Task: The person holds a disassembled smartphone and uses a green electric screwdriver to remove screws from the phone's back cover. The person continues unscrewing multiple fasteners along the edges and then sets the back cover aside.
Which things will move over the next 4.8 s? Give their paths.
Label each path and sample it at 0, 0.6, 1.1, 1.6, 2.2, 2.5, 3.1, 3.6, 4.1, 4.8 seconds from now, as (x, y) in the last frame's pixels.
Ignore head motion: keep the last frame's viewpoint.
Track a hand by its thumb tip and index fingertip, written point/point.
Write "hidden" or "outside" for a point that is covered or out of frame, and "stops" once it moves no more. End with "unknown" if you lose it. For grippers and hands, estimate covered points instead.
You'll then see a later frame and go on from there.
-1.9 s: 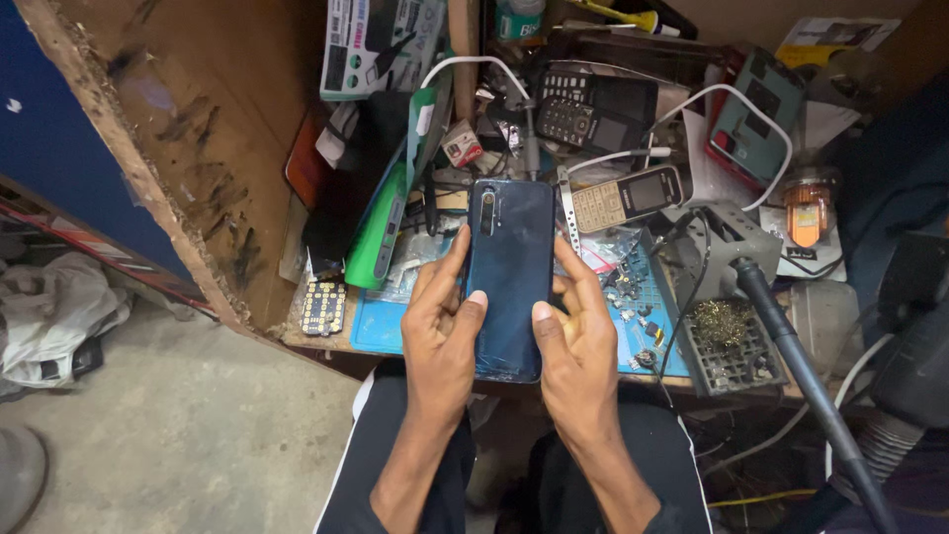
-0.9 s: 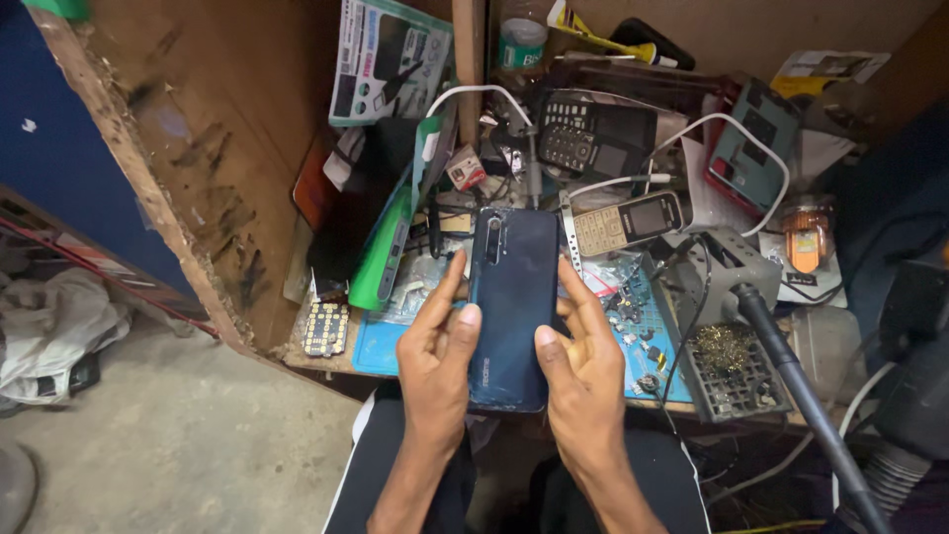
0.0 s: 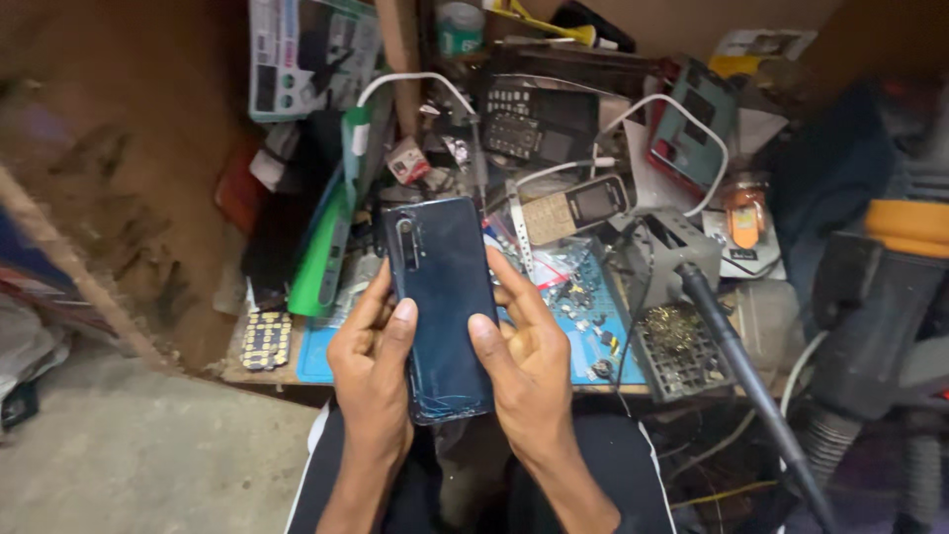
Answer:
smartphone body: (440, 310) (477, 297) (484, 297) (462, 298) (452, 299) (451, 305) (447, 306) (445, 304) (434, 309) (434, 309)
dark blue phone back cover: (440, 310) (476, 297) (483, 297) (472, 295) (474, 296) (502, 279) (551, 292) (537, 294) (518, 347) (332, 358)
left hand: (413, 307)/(397, 260) (447, 292)/(429, 243) (453, 289)/(440, 238) (427, 289)/(427, 243) (438, 295)/(435, 251) (410, 288)/(422, 257) (410, 285)/(410, 258) (409, 285)/(387, 256) (376, 325)/(413, 275) (220, 324)/(303, 252)
right hand: (470, 319)/(490, 253) (503, 306)/(521, 245) (499, 311)/(532, 244) (421, 360)/(517, 249) (439, 358)/(501, 260) (484, 339)/(513, 254) (595, 321)/(536, 255) (581, 321)/(507, 275) (593, 343)/(485, 324) (577, 374)/(529, 354)

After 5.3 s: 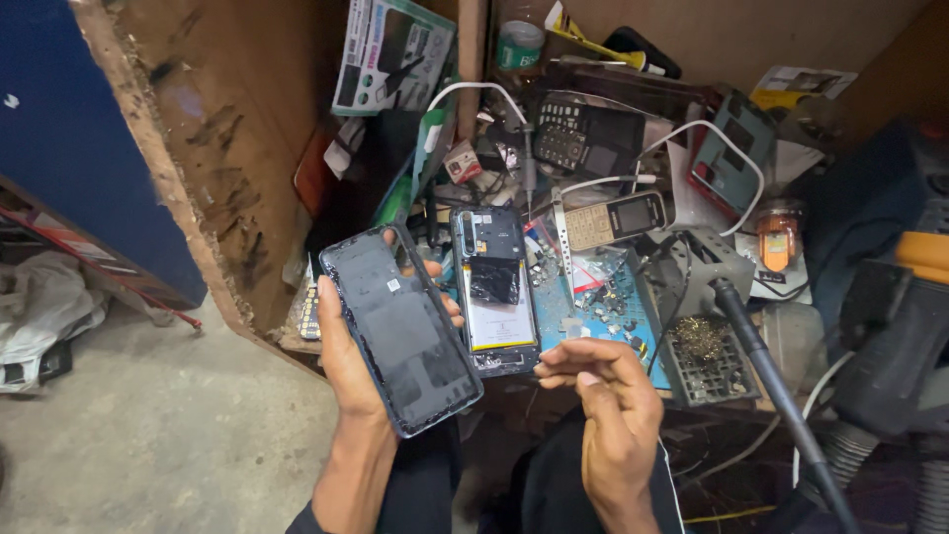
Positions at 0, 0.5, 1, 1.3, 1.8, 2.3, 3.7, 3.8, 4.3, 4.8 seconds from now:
left hand: (318, 281)/(390, 235) (326, 276)/(398, 234) (331, 277)/(402, 238) (331, 277)/(404, 237) (332, 275)/(408, 239) (337, 275)/(409, 238) (341, 277)/(413, 238) (341, 276)/(413, 238) (330, 285)/(402, 244) (316, 299)/(424, 277)
right hand: (587, 373)/(570, 344) (681, 428)/(681, 377) (723, 420)/(756, 368) (751, 433)/(792, 374) (786, 448)/(791, 377) (786, 449)/(792, 390) (684, 416)/(664, 402) (681, 416)/(663, 402) (570, 403)/(567, 377) (453, 259)/(438, 244)

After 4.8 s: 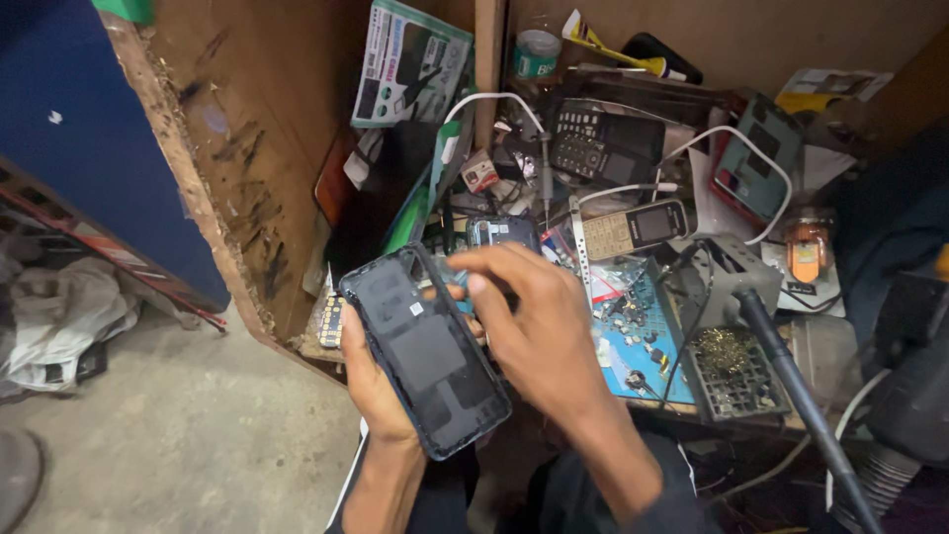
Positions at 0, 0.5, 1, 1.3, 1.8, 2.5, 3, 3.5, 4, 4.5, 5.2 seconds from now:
dark blue phone back cover: (426, 350) (425, 351) (424, 353) (421, 355) (408, 358) (415, 357) (438, 357) (410, 315) (444, 312) (447, 311) (460, 301)
green electric screwdriver: (406, 225) (406, 225) (394, 233) (404, 232) (425, 237) (463, 239) (590, 371) (597, 399) (586, 415) (588, 419) (575, 430)
left hand: (339, 310)/(445, 290) (337, 320)/(424, 295) (333, 320)/(422, 291) (332, 322)/(411, 281) (325, 322)/(403, 292) (333, 314)/(412, 271) (353, 306)/(436, 263) (315, 304)/(372, 239) (351, 301)/(420, 242) (349, 304)/(421, 241) (372, 304)/(425, 236)
right hand: (474, 273)/(460, 257) (434, 224)/(416, 201) (432, 239)/(400, 210) (392, 221)/(395, 199) (418, 232)/(422, 175) (436, 233)/(462, 168) (584, 367)/(579, 300) (629, 375)/(568, 338) (620, 378)/(583, 337) (623, 376)/(573, 334) (606, 380)/(554, 346)

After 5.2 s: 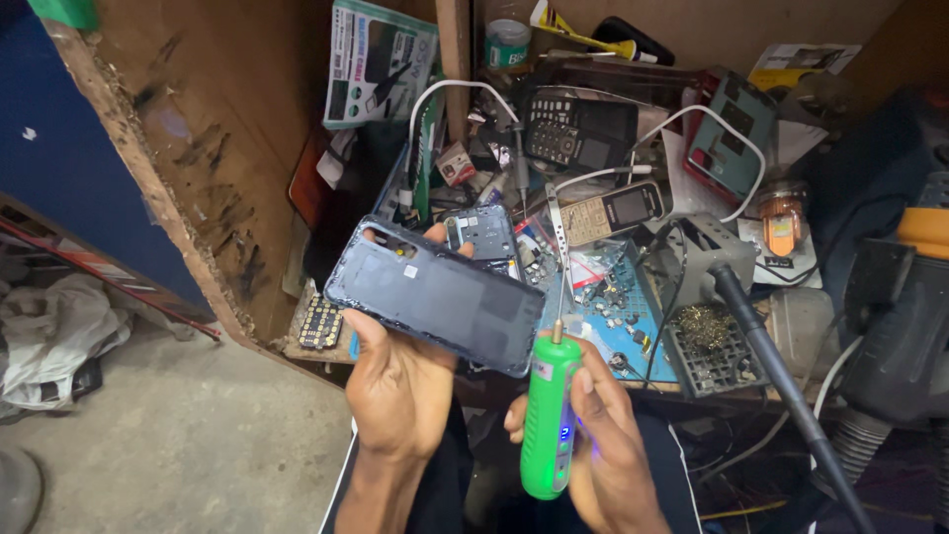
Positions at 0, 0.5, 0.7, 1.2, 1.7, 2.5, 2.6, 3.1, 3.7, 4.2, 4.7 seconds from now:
dark blue phone back cover: (434, 295) (472, 299) (469, 298) (500, 293) (446, 281) (455, 277) stops
green electric screwdriver: (550, 417) (587, 390) (578, 397) (589, 381) (564, 435) (556, 484) (559, 487) (556, 481) stops
left hand: (342, 303)/(396, 233) (345, 296)/(415, 259) (348, 295)/(388, 252) (396, 298)/(436, 286) (342, 300)/(378, 247) (351, 294)/(389, 243) (351, 291)/(390, 242) (358, 289)/(402, 244) stops
right hand: (585, 366)/(535, 335) (633, 355)/(596, 314) (614, 361)/(582, 315) (613, 351)/(605, 307) (575, 387)/(547, 359) (550, 443)/(517, 419) (555, 443)/(521, 424) (546, 434)/(517, 419) (548, 435)/(521, 419) stops

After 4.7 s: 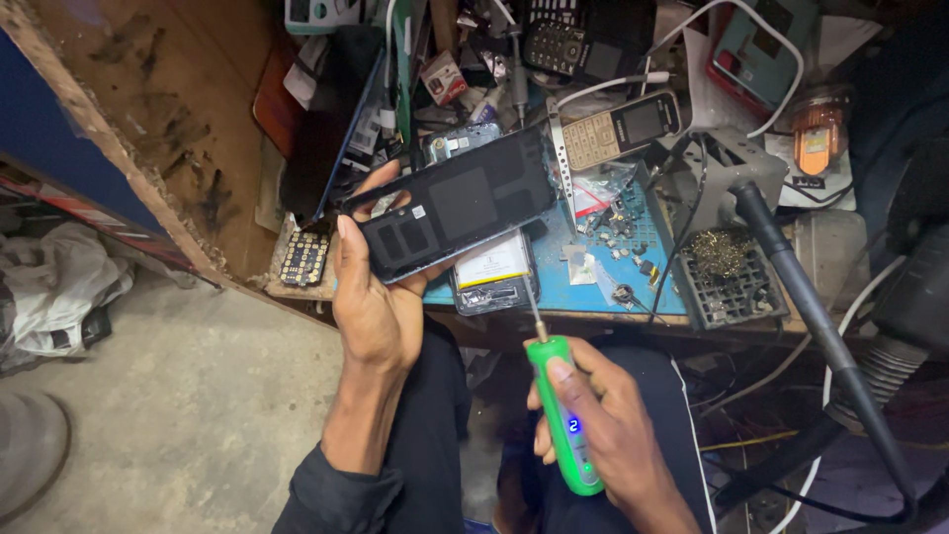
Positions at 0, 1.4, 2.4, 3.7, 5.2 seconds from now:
green electric screwdriver: (565, 415) (554, 420) (559, 418) (551, 424) (546, 422)
right hand: (556, 365)/(527, 352) (542, 372)/(519, 357) (547, 368)/(526, 365) (536, 376)/(513, 357) (531, 376)/(511, 357)

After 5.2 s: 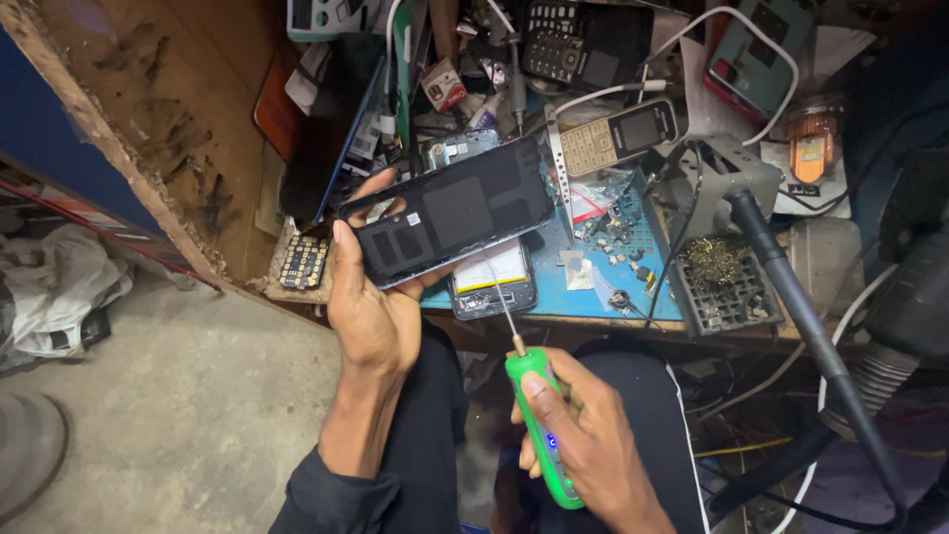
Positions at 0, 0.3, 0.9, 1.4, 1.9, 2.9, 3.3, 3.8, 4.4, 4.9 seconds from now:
green electric screwdriver: (544, 427) (543, 429) (541, 428) (541, 426) (538, 429) (532, 432) (528, 435) stops
right hand: (530, 381)/(510, 361) (527, 381)/(508, 370) (524, 380)/(507, 367) (524, 379)/(507, 369) (517, 382)/(503, 374) (509, 390)/(496, 378) (504, 393)/(491, 381) (501, 396)/(489, 379) stops

